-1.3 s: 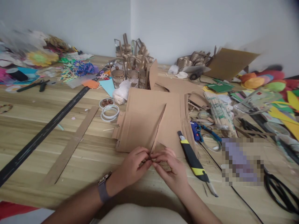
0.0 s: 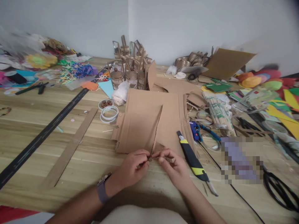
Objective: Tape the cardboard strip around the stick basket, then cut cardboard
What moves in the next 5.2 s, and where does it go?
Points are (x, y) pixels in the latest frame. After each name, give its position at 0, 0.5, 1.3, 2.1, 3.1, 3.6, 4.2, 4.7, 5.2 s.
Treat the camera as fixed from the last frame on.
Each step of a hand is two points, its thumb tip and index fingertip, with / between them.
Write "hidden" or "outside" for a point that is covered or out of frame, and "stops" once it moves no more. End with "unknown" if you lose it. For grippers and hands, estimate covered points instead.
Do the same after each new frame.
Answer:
thin corrugated cardboard strip: (156, 135) (154, 136) (154, 137) (154, 139) (154, 142) (153, 142) (152, 144) (153, 145) (151, 146)
thin brown paper liner strip: hidden hidden (171, 158) (169, 160) (165, 158) (172, 161) (176, 159) (177, 156) (179, 157)
left hand: (148, 161)/(142, 170) (149, 159)/(148, 167) (149, 161)/(146, 169) (147, 161)/(145, 169) (149, 161)/(144, 171) (150, 159)/(148, 168) (149, 161)/(147, 167) (147, 160)/(143, 170) (148, 160)/(147, 168)
right hand: (159, 157)/(160, 162) (152, 163)/(154, 162) (160, 157)/(159, 161) (158, 158)/(154, 159) (159, 157)/(158, 159) (154, 161)/(153, 162) (157, 161)/(155, 162) (161, 157)/(157, 159) (156, 162)/(155, 163)

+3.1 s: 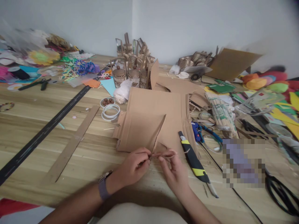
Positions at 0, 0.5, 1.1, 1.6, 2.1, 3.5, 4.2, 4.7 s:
thin corrugated cardboard strip: (156, 141) (154, 142) (154, 143) (154, 144) (153, 145) (152, 148) stops
thin brown paper liner strip: (166, 158) (174, 161) (177, 159) (178, 156) (180, 157) (185, 156) (185, 149) (180, 150)
right hand: (160, 157)/(158, 159) (155, 161)/(154, 161) (158, 160)/(156, 161) (162, 157)/(158, 158) (157, 162)/(156, 162) (159, 161)/(156, 163) (160, 159)/(156, 160) (158, 161)/(156, 162)

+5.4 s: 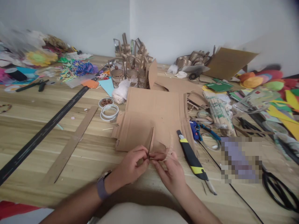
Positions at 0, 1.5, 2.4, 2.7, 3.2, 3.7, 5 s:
thin corrugated cardboard strip: (150, 149) (149, 153) (149, 154) (149, 154) (150, 155) (141, 178) (129, 187)
thin brown paper liner strip: (171, 144) (175, 143) (168, 137) (170, 134) (174, 135) (177, 138) (162, 131)

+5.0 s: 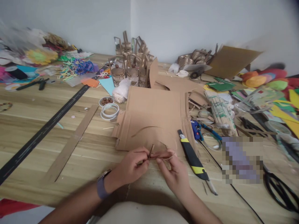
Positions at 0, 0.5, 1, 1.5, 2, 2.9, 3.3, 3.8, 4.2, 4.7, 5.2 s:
thin corrugated cardboard strip: (129, 186) (128, 186) (129, 187) (129, 188) (130, 188) (130, 187) (127, 187) (117, 178) (66, 175) (80, 125) (80, 125)
thin brown paper liner strip: (163, 130) (175, 138) (172, 131) (169, 128) (174, 132) (169, 133) (178, 131) (236, 93) (209, 99) (236, 110) (236, 110)
left hand: (148, 160)/(142, 168) (150, 157)/(145, 166) (150, 160)/(144, 167) (148, 160)/(144, 169) (149, 158)/(149, 161) (144, 158)/(143, 162) (143, 156)/(141, 160) (136, 139)/(135, 142) (86, 133)/(87, 129) (110, 140)/(104, 143) (117, 149)/(110, 149)
right hand: (158, 158)/(155, 160) (156, 161)/(153, 159) (160, 158)/(157, 160) (160, 157)/(157, 159) (161, 156)/(159, 156) (163, 150)/(162, 153) (175, 147)/(175, 150) (239, 116)/(234, 114) (220, 113)/(224, 110) (184, 135)/(185, 135) (185, 142)/(187, 138)

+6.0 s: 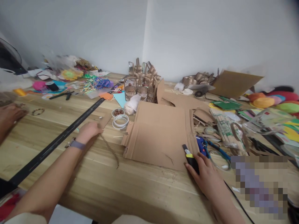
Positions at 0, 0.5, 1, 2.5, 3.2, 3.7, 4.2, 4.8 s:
wide flat cardboard strip: (91, 141) (86, 128) (42, 57) (154, 133) (161, 140) (165, 159) stops
black and yellow utility knife: (194, 166) (194, 166) (194, 166) (194, 166) (237, 191) (245, 204) (267, 220) (267, 220)
black and clear pen: (221, 208) (221, 208) (221, 208) (221, 208) (221, 208) (221, 208) (221, 208) (220, 172)
left hand: (102, 130)/(99, 131) (98, 107)/(95, 111) (49, 69)/(55, 64) (138, 149)/(133, 154) (138, 140)/(131, 144) (145, 149)/(140, 152) (146, 157)/(154, 153) (146, 157)/(152, 153)
right hand: (188, 163)/(192, 156) (188, 162)/(192, 156) (188, 161)/(193, 155) (161, 172)/(159, 162) (230, 192)/(226, 177) (237, 201)/(236, 188) (200, 167)/(196, 158) (218, 175)/(215, 173)

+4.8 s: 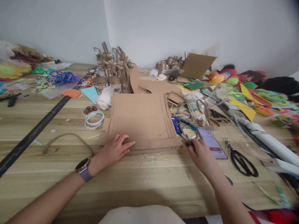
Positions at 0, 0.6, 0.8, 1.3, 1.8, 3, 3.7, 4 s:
wide flat cardboard strip: (143, 144) (140, 149) (139, 155) (137, 153) (135, 154) (134, 155) (134, 155) (137, 154)
black and clear pen: (188, 142) (177, 144) (177, 149) (180, 151) (183, 149) (183, 150) (182, 148) (181, 148)
large cardboard sheet stack: (139, 119) (139, 124) (140, 129) (138, 127) stops
left hand: (128, 149)/(134, 143) (117, 148)/(120, 143) (117, 153)/(120, 148) (152, 167)/(158, 154) (167, 163)/(174, 156) (167, 163)/(176, 156) (167, 161)/(174, 153) (166, 160)/(174, 154)
right hand: (189, 145)/(187, 144) (174, 144)/(173, 144) (174, 149)/(173, 149) (174, 151)/(177, 149) (177, 152)/(182, 154) (179, 153)/(181, 155) (179, 150)/(180, 154) (179, 150)/(181, 153)

